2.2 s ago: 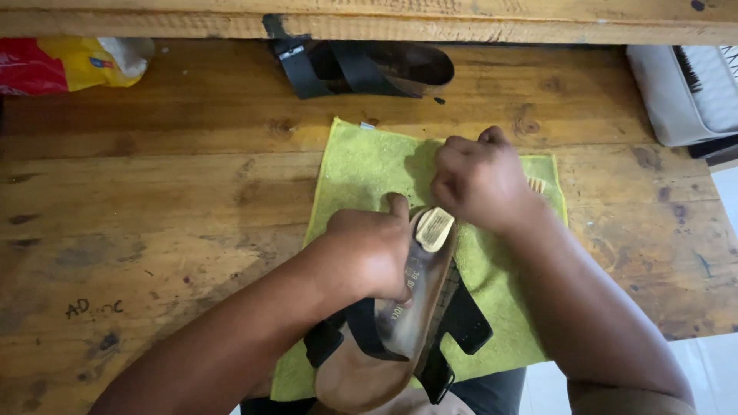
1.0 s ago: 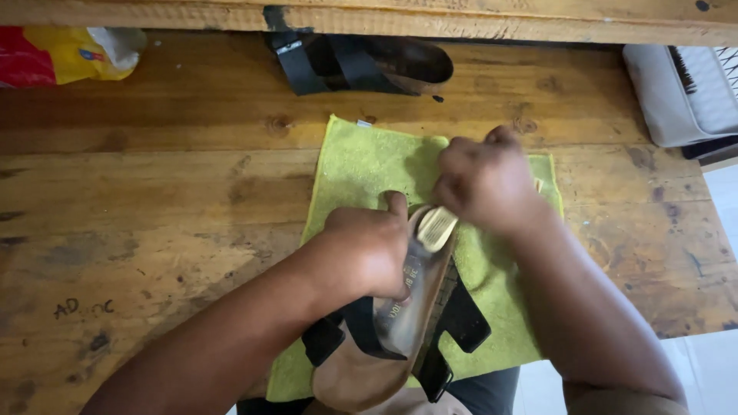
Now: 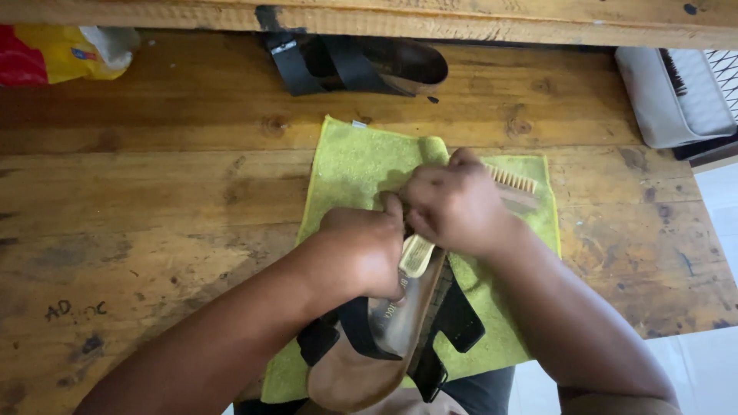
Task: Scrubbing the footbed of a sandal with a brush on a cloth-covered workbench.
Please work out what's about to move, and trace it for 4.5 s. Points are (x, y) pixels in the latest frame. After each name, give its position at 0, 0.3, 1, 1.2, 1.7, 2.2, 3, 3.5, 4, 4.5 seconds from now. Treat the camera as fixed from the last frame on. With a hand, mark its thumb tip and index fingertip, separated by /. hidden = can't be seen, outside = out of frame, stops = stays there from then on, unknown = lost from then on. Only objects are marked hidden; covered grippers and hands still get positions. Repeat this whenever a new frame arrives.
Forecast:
small cream-headed brush with black handle: (417, 252) (416, 251) (427, 241) (420, 252) (438, 220) (423, 244) (420, 242) (436, 220) (421, 250) (420, 249)
right hand: (416, 206)/(429, 202) (414, 203)/(427, 201) (422, 193)/(437, 193) (415, 205)/(430, 204) (433, 183)/(447, 184) (420, 195)/(434, 195) (418, 196)/(436, 197) (435, 182)/(445, 180) (425, 200)/(432, 197) (418, 203)/(429, 200)

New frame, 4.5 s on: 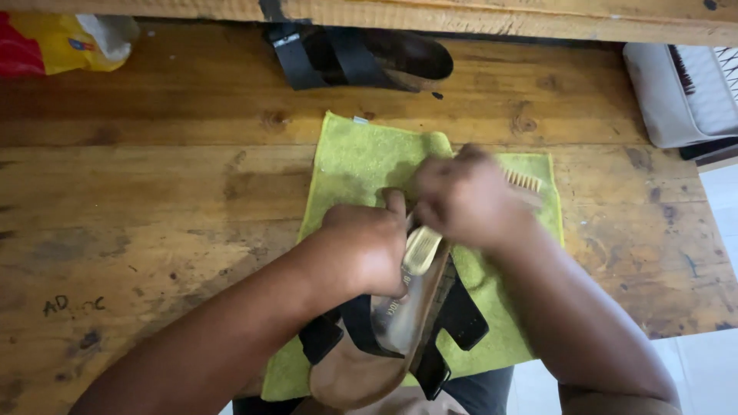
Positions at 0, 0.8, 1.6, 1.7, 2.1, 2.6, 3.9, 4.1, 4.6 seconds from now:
small cream-headed brush with black handle: (422, 248) (434, 227) (435, 221) (428, 232) (424, 249) (420, 253) (477, 180) (511, 156) (519, 151)
right hand: (421, 201)/(433, 199) (437, 188)/(446, 181) (439, 185)/(442, 178) (431, 193)/(439, 188) (429, 197)/(438, 194) (426, 204)/(435, 202) (499, 125)/(503, 143) (534, 101)/(524, 136) (521, 181)/(528, 168)

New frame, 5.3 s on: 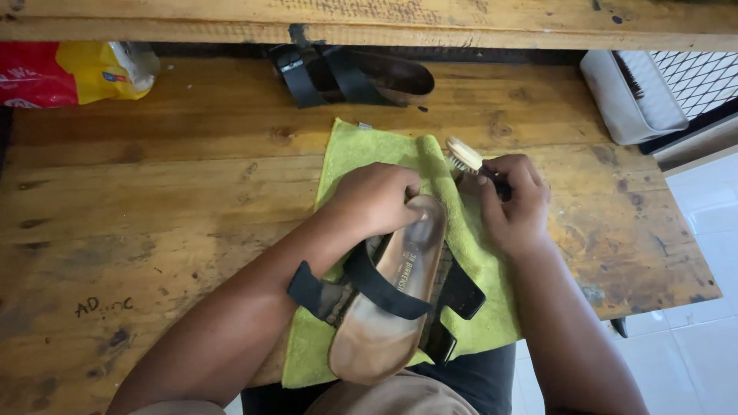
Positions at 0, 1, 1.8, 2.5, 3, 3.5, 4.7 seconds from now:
small cream-headed brush with black handle: (473, 163) (480, 162) (486, 163) (495, 152) (453, 171) stops
left hand: (422, 214)/(409, 205) (414, 206)/(405, 211) (404, 177)/(393, 186) (415, 174)/(413, 158) (436, 181)/(433, 144) (438, 175)/(440, 146) (424, 171)/(424, 167)
right hand: (484, 175)/(488, 166) (492, 176)/(495, 167) (498, 175)/(501, 168) (502, 173)/(503, 170) (466, 192)/(462, 180) (459, 192)/(459, 181) (465, 194)/(465, 180)

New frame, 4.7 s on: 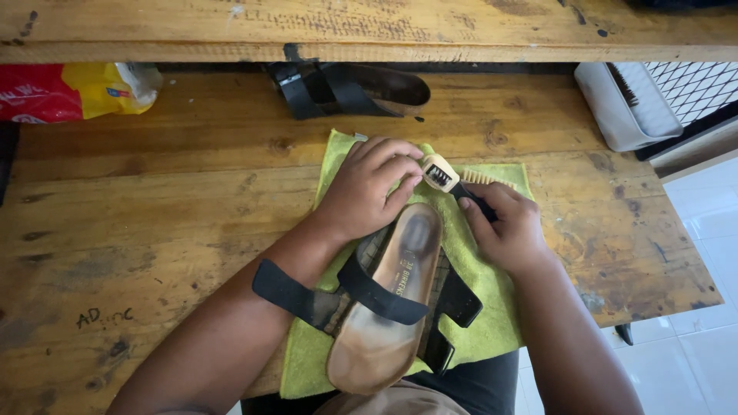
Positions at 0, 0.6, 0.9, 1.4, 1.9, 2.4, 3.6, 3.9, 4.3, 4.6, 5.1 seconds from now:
small cream-headed brush with black handle: (446, 180) (440, 189) (445, 182) (440, 187) (440, 184) (443, 181) (445, 177) (486, 155) (503, 151) (531, 159) (504, 159)
left hand: (419, 180)/(418, 176) (432, 186)/(422, 186) (425, 179)/(422, 175) (435, 190)/(432, 186) (425, 179)/(420, 176) (426, 183)/(425, 175) (412, 168)/(407, 167) (402, 169)/(398, 157) (382, 182)/(399, 161) (371, 177)/(383, 160) (369, 176)/(377, 156)
right hand: (460, 202)/(460, 188) (453, 204)/(452, 195) (460, 202)/(460, 193) (453, 204)/(453, 194) (453, 202)/(451, 196) (458, 199)/(458, 193) (461, 197)/(461, 188) (491, 184)/(496, 174) (508, 179)/(511, 171) (528, 184)/(530, 183) (520, 178)/(526, 170)

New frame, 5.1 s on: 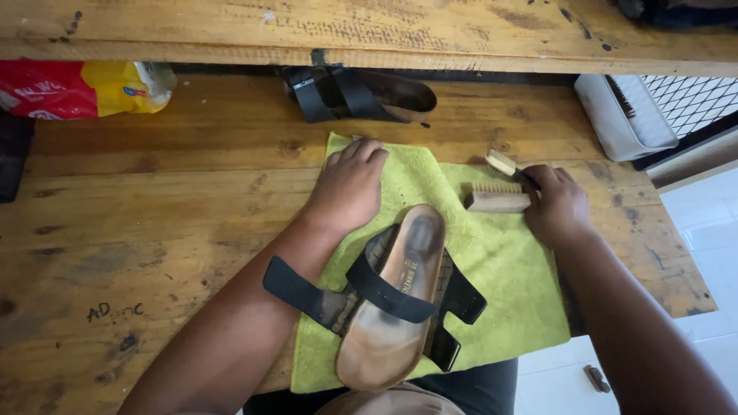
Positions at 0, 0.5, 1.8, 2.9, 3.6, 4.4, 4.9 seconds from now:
small cream-headed brush with black handle: (507, 166) (532, 141) (429, 213) (425, 232) (425, 214) (423, 232) (423, 234)
cork sandal with open black straps: (395, 296) (395, 296) (411, 269) stops
wooden block brush: (498, 198) (502, 181) (516, 168) stops
left hand: (377, 179)/(385, 160) (393, 178)/(392, 158) (424, 269)/(418, 187) (424, 271)/(411, 188) (423, 265)/(409, 182) stops
right hand: (523, 184)/(528, 176) (543, 160)/(547, 153) (427, 175)/(439, 176) (415, 186)/(430, 189) (425, 170)/(419, 157) (419, 181)/(413, 169) (422, 183)/(415, 174)

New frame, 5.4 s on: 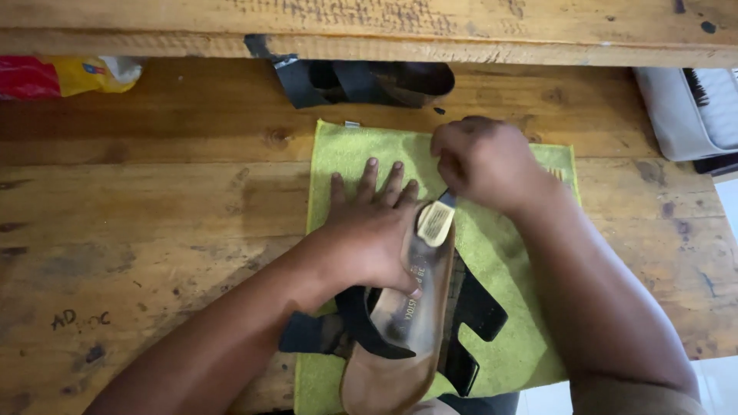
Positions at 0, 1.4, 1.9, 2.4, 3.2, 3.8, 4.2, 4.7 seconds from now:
small cream-headed brush with black handle: (437, 220) (433, 236) (432, 237) (434, 215) (425, 237) (425, 228) (431, 213) (419, 246)
right hand: (441, 166)/(435, 155) (435, 175)/(431, 167) (420, 181)/(415, 178) (434, 164)/(427, 157) (428, 167)/(419, 178) (434, 171)/(440, 170) (438, 167)/(439, 159) (419, 188)/(422, 184)

